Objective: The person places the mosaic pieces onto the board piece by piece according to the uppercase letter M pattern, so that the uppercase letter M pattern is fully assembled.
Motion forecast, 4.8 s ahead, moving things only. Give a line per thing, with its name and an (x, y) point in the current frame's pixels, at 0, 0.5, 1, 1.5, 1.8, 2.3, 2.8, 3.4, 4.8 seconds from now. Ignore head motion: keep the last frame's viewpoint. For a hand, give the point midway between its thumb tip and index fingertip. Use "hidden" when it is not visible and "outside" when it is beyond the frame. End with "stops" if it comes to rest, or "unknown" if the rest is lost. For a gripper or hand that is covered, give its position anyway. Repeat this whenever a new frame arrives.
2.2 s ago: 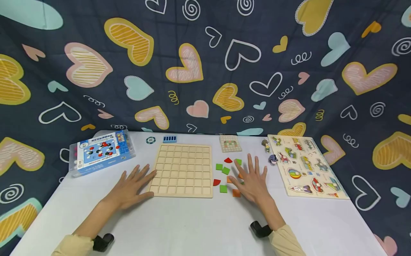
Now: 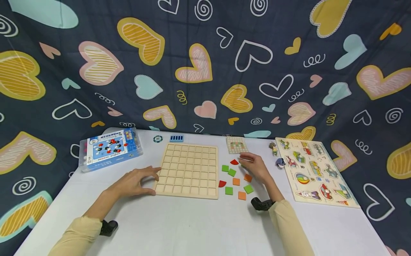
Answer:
red quarter-circle mosaic piece: (234, 162) (228, 161) (227, 162) (226, 162) (227, 161) (221, 160) (208, 161) (190, 161) (175, 159)
right hand: (237, 158) (227, 160) (224, 160) (224, 161) (226, 160) (221, 159) (206, 159) (188, 159) (174, 160)

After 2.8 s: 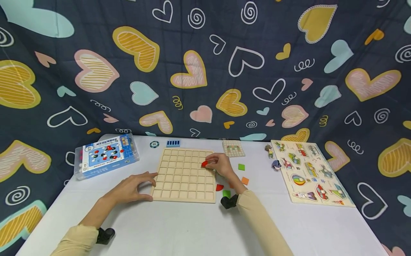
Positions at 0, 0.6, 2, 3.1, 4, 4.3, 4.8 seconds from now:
red quarter-circle mosaic piece: (205, 164) (187, 165) (172, 164) stops
green square mosaic piece: (241, 167) (241, 167) (241, 167) (241, 167) (242, 167) (242, 167) (233, 166)
right hand: (203, 163) (185, 163) (171, 164) (213, 156) (241, 166) (242, 166) (233, 165)

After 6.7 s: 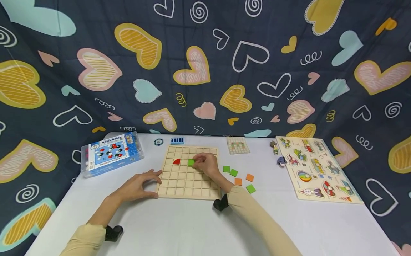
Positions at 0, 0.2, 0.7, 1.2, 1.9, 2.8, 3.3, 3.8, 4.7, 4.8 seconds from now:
orange square mosaic piece: (250, 178) (250, 178) (250, 178) (250, 178) hidden (250, 176) (250, 174) (243, 169) (218, 161) (215, 161)
right hand: (190, 163) (188, 162) (185, 161) (185, 160) (218, 157) (250, 175) (252, 173) (245, 168) (218, 160) (216, 160)

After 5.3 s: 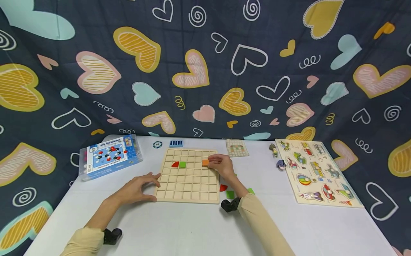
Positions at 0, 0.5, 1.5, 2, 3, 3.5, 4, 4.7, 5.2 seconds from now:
orange square mosaic piece: (205, 163) (196, 164) (190, 164) stops
green square mosaic piece: (250, 191) (250, 191) (250, 191) (250, 191) (250, 191) (249, 190) (249, 184) (231, 172) (216, 165)
right hand: (205, 162) (196, 164) (191, 163) (209, 161) (248, 185) (250, 189) (251, 183) (232, 170) (217, 165)

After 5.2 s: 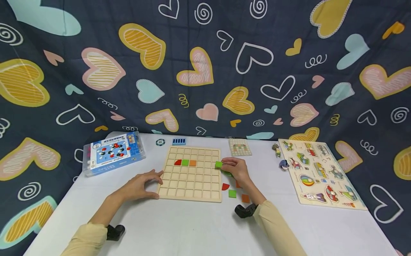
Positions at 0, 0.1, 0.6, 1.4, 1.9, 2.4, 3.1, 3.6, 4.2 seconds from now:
green square mosaic piece: (219, 164) (216, 164) (206, 164) (200, 164) stops
red quarter-circle mosaic piece: (225, 186) (225, 186) (225, 186) (225, 186) (225, 186) (225, 186) (225, 187) (240, 175) (256, 176)
right hand: (219, 164) (216, 163) (205, 163) (203, 162) (228, 167) (231, 180) (220, 185) (235, 175) (254, 175)

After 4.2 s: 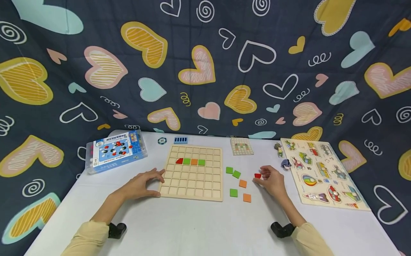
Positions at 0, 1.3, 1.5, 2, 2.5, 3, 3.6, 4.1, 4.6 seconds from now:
red quarter-circle mosaic piece: (258, 176) (245, 170) (238, 166) (217, 163) (210, 163) stops
right hand: (256, 174) (246, 170) (239, 167) (216, 163) (209, 163) (209, 163) (233, 165) (237, 172) (238, 171)

